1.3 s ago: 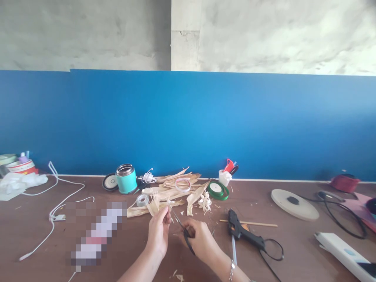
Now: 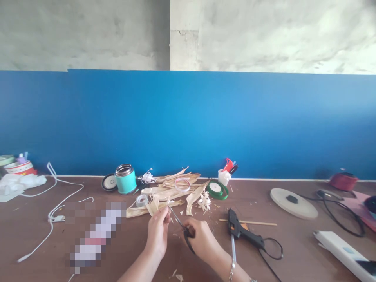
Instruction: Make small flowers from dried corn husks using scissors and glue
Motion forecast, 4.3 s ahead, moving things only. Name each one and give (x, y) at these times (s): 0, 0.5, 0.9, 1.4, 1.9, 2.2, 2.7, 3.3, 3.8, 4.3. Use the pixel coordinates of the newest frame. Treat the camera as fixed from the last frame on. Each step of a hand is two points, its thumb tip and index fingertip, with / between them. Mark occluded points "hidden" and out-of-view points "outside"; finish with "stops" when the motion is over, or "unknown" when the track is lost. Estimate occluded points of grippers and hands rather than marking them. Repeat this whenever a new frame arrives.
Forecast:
black-handled scissors: (184, 229) (186, 227) (190, 227) (192, 238) (191, 241) stops
small corn husk flower: (169, 203) (169, 203) (168, 204) (177, 205) (184, 211) (182, 209) (185, 216) stops
left hand: (169, 207)/(168, 213) (170, 207)/(168, 216) (168, 206)/(167, 211) (175, 210)/(175, 213) (184, 215)/(184, 221) (181, 215)/(183, 221) (185, 221)/(188, 226) (187, 224)/(191, 231) (187, 226)/(191, 231) (186, 225)/(187, 225)
right hand: (186, 237)/(183, 236) (189, 236)/(186, 236) (193, 235)/(192, 230) (196, 251)/(197, 240) (182, 222)/(186, 223) (192, 213)/(194, 216) (193, 217)/(189, 219) (193, 219)/(190, 221) (192, 218)/(189, 215) (192, 218)/(190, 221)

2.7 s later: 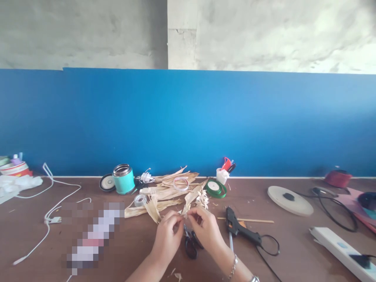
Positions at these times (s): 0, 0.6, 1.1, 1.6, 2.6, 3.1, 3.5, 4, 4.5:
left hand: (183, 220)/(187, 225) (186, 223)/(190, 230) (185, 224)/(190, 229) (185, 224)/(185, 224) (180, 221)/(185, 221) (179, 216)/(180, 216) (182, 221)/(183, 219) (180, 221)/(183, 220) (180, 223)/(183, 223)
right hand: (192, 216)/(188, 218) (191, 218)/(188, 220) (191, 217)/(188, 214) (191, 217)/(188, 219) (190, 218)/(187, 220) (190, 221)/(189, 217) (190, 221)/(187, 224) (189, 223)/(186, 219) (186, 223)/(185, 223)

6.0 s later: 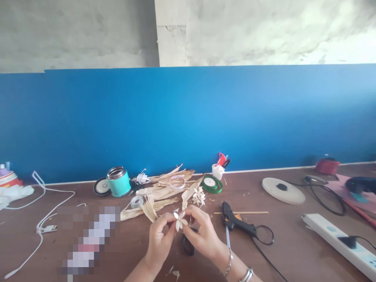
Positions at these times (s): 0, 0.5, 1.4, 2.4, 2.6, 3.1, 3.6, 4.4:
small corn husk flower: (180, 220) (182, 214) (183, 211) stops
right hand: (184, 223)/(181, 221) (181, 217)/(183, 219) (183, 214)/(186, 220) (180, 218)/(183, 222) (181, 218)/(184, 222) (182, 218)/(185, 223) stops

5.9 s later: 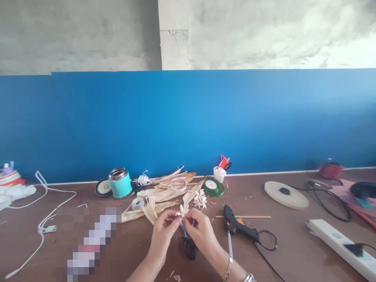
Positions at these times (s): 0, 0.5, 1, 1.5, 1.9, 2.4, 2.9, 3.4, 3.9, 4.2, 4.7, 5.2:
small corn husk flower: (183, 212) (180, 218) (180, 218) (179, 220) (179, 218) (178, 218) (179, 219) (181, 221) (180, 220) (180, 219) (180, 218) (184, 224)
left hand: (181, 218)/(180, 217) (183, 221)/(182, 221) (185, 222)/(184, 218) (184, 222)/(182, 220) (184, 221)/(182, 221) (180, 221)/(180, 226) (180, 220)/(179, 223) (182, 222)/(183, 227) (180, 222)/(182, 229) (180, 221)/(182, 227) (177, 219)/(179, 221) (183, 222)/(187, 226)
right hand: (184, 219)/(183, 225) (186, 223)/(182, 227) (187, 222)/(184, 229) (188, 224)/(184, 232) (186, 223)/(183, 231) (185, 224)/(182, 232) (188, 224)/(183, 226) (185, 222)/(188, 230) (184, 220)/(187, 230) (184, 219)/(187, 230) (183, 218)/(185, 229) (186, 215)/(185, 217)

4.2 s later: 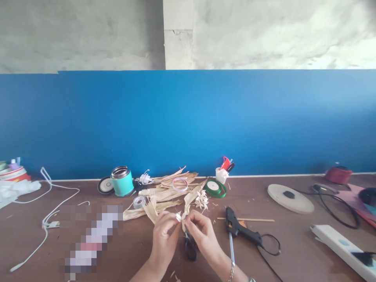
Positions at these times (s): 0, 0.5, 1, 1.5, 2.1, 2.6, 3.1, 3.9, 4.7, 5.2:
small corn husk flower: (182, 219) (182, 218) (185, 224) (187, 226) (183, 218) (183, 217) (182, 219) (183, 218) (183, 218) (184, 214)
left hand: (181, 222)/(183, 228) (179, 220)/(180, 222) (184, 223)/(188, 226) (185, 223)/(188, 229) (183, 220)/(181, 224) (178, 216)/(179, 220) (181, 216)/(179, 226) (180, 216)/(179, 224) (180, 217)/(180, 223) (186, 221)/(184, 231)
right hand: (185, 219)/(188, 230) (184, 219)/(187, 230) (187, 216)/(187, 217) (189, 218)/(192, 220) (182, 222)/(183, 221) (182, 223)/(186, 223) stops

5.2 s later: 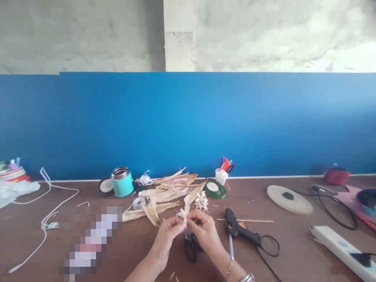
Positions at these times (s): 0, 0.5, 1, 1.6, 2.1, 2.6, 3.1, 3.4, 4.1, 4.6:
small corn husk flower: (184, 215) (183, 219) (184, 220) (182, 229) (183, 239) (183, 223) (184, 221) stops
left hand: (186, 222)/(184, 232) (182, 222)/(179, 222) (181, 223)/(183, 229) (177, 213)/(180, 221) (184, 232)/(181, 236) (181, 219)/(179, 227) (182, 218)/(181, 228) (183, 220)/(181, 226) (184, 219)/(181, 227) (186, 222)/(183, 225)
right hand: (185, 219)/(186, 223) (187, 221)/(187, 226) (189, 223)/(188, 230) (182, 234)/(184, 237) (183, 245)/(185, 247) (184, 224)/(186, 227) stops

